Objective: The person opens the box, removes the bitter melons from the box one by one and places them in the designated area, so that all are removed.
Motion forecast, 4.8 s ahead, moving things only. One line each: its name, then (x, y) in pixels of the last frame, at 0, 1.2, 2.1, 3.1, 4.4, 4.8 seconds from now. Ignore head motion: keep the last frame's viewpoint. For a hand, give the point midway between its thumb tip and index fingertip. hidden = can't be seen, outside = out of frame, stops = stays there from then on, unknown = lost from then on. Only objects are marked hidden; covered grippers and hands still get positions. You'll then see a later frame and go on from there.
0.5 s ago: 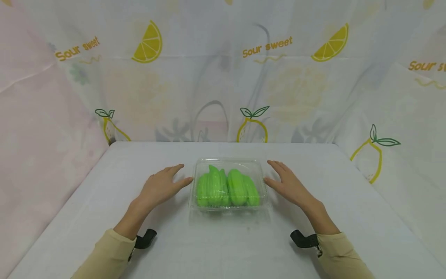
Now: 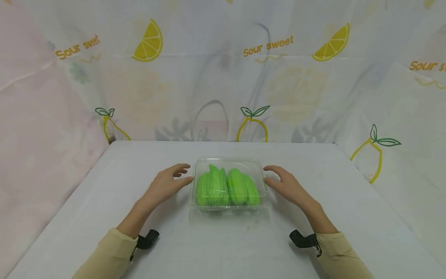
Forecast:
left hand: (187, 172) (189, 176) (189, 174) (191, 183) stops
right hand: (261, 173) (260, 178) (259, 178) (260, 181) stops

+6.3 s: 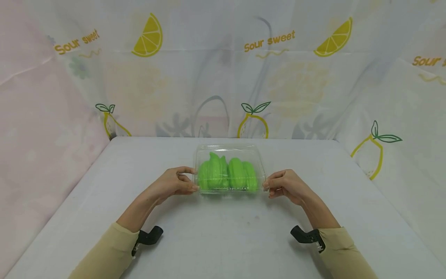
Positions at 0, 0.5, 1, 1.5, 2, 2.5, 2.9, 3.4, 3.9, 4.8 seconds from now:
left hand: (193, 180) (193, 183) (193, 183) (193, 184) (192, 184) (191, 186) (191, 182) (190, 172) stops
right hand: (261, 185) (261, 185) (261, 186) (263, 186) (264, 188) (264, 186) (265, 180) (264, 173) (265, 170) (270, 159)

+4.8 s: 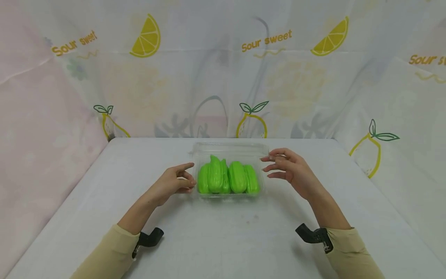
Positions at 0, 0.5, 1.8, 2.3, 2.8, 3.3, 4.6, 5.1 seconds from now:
right hand: (268, 159) (268, 153) (262, 150) (261, 148) (259, 145) (258, 145) (254, 148) (255, 149)

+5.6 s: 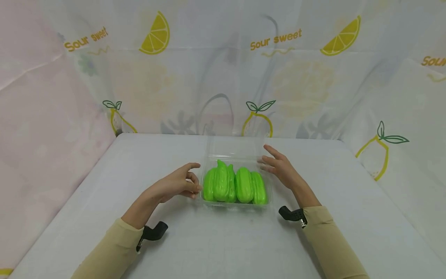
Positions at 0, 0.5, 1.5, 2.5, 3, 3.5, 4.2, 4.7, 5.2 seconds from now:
left hand: (196, 176) (198, 181) (196, 185) stops
right hand: (261, 151) (259, 153) (263, 152) (253, 147) (240, 163) (236, 172) (232, 185) (236, 183) (240, 179)

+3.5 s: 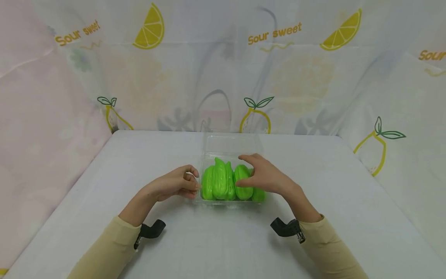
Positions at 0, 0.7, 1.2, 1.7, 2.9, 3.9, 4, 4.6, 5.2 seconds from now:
green bitter melon: (243, 182) (242, 184) (242, 182) (244, 180) (257, 153) (276, 153) (276, 154) (272, 161) (272, 161)
right hand: (233, 171) (229, 184) (233, 182) (237, 178) (255, 150) (274, 149) (274, 151) (270, 156) (270, 156)

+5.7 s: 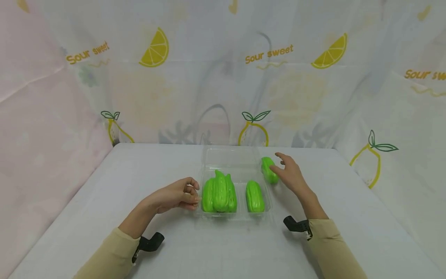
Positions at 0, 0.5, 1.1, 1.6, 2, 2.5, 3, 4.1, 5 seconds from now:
green bitter melon: (220, 191) (220, 191) (220, 191) (220, 191) (220, 193) (222, 192) (223, 192) (229, 185) (246, 171)
right hand: (270, 160) (257, 158) (224, 180) (212, 192) (210, 197) (213, 196) (217, 196) (225, 189) (242, 173)

